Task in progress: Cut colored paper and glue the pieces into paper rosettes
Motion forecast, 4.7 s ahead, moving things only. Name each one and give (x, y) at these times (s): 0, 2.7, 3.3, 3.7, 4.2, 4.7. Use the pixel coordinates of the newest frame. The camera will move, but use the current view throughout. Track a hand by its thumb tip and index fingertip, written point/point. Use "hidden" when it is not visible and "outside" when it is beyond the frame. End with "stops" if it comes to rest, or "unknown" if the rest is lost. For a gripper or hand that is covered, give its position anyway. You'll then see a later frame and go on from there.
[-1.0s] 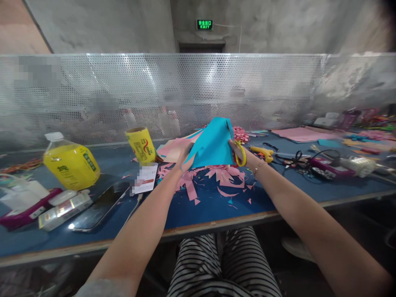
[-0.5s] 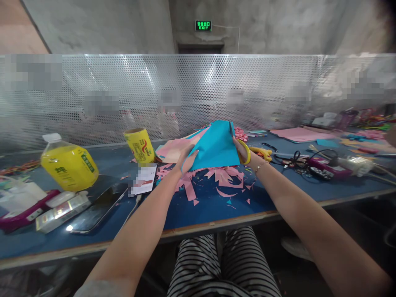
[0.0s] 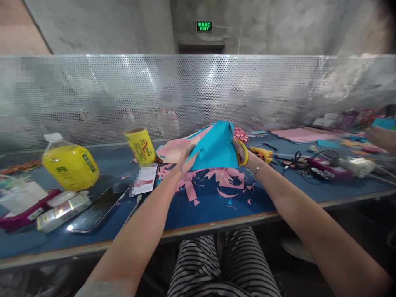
large blue paper sheet: (215, 148) (182, 158) (176, 166) stops
yellow-handled scissors: hidden (236, 142) (234, 144) (241, 140) (230, 151) (222, 158)
blue paper strip: hidden (223, 155) (219, 154) (220, 148) (202, 139) (204, 142)
left hand: (200, 151)/(201, 149) (211, 162)/(202, 159) (219, 164)/(216, 163) (212, 157)/(211, 159) (198, 145)/(197, 148) (199, 148)/(201, 146)

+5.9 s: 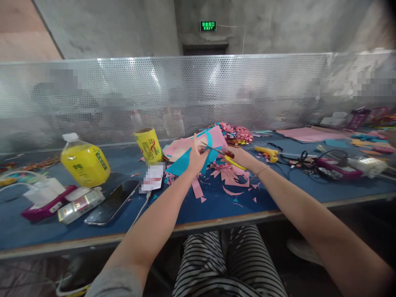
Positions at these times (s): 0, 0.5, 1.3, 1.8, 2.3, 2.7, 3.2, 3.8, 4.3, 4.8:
large blue paper sheet: (182, 164) (182, 164) (182, 164) (182, 164) (182, 164) (199, 160) (203, 118) (206, 138) (207, 144) (207, 144)
yellow-handled scissors: (225, 157) (225, 157) (226, 158) (232, 147) (244, 159) stops
blue paper strip: (209, 141) (212, 154) hidden hidden hidden hidden (187, 147) (196, 159) (199, 166) (209, 179)
small blue paper piece: hidden hidden hidden hidden (196, 144) (186, 143) (178, 133) hidden hidden hidden
left hand: (210, 149)/(198, 134) (210, 152)/(196, 135) (212, 152)/(208, 154) (212, 155)/(205, 159) (200, 145)/(194, 152) (190, 141)/(189, 146) (180, 134)/(181, 139) (199, 144)/(196, 146) (206, 156)/(198, 156) (211, 159)/(209, 147)

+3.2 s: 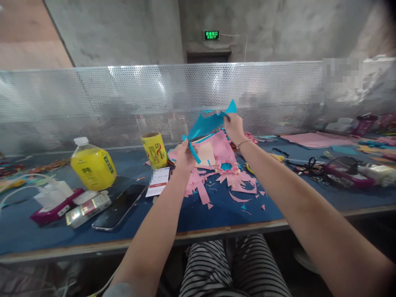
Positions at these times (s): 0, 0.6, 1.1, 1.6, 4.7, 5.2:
large blue paper sheet: (209, 123) (213, 142) (216, 148) stops
yellow hot glue gun: (277, 158) (277, 158) (277, 158) (277, 158) (252, 133) (233, 142)
blue paper strip: (194, 152) (202, 164) (205, 171) (215, 184) stops
small blue paper piece: (184, 138) hidden hidden hidden (206, 152) (208, 152)
left hand: (186, 138)/(187, 143) (205, 148)/(202, 151) (212, 161)/(204, 160) (217, 163)/(214, 152) (210, 154)/(203, 154) (211, 156)/(203, 155)
right hand: (223, 120)/(220, 122) (217, 153)/(209, 149) (253, 149)/(248, 148) (231, 152)/(229, 152) (246, 141)/(249, 137) (235, 150)/(237, 144)

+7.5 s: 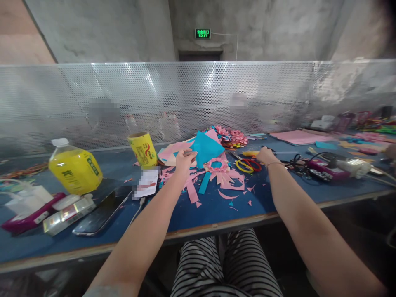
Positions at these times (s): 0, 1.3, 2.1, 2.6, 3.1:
small blue paper piece: (193, 151) (207, 156) (209, 156) stops
left hand: (198, 153)/(191, 151) (206, 157)/(203, 155) (208, 157)/(207, 156) stops

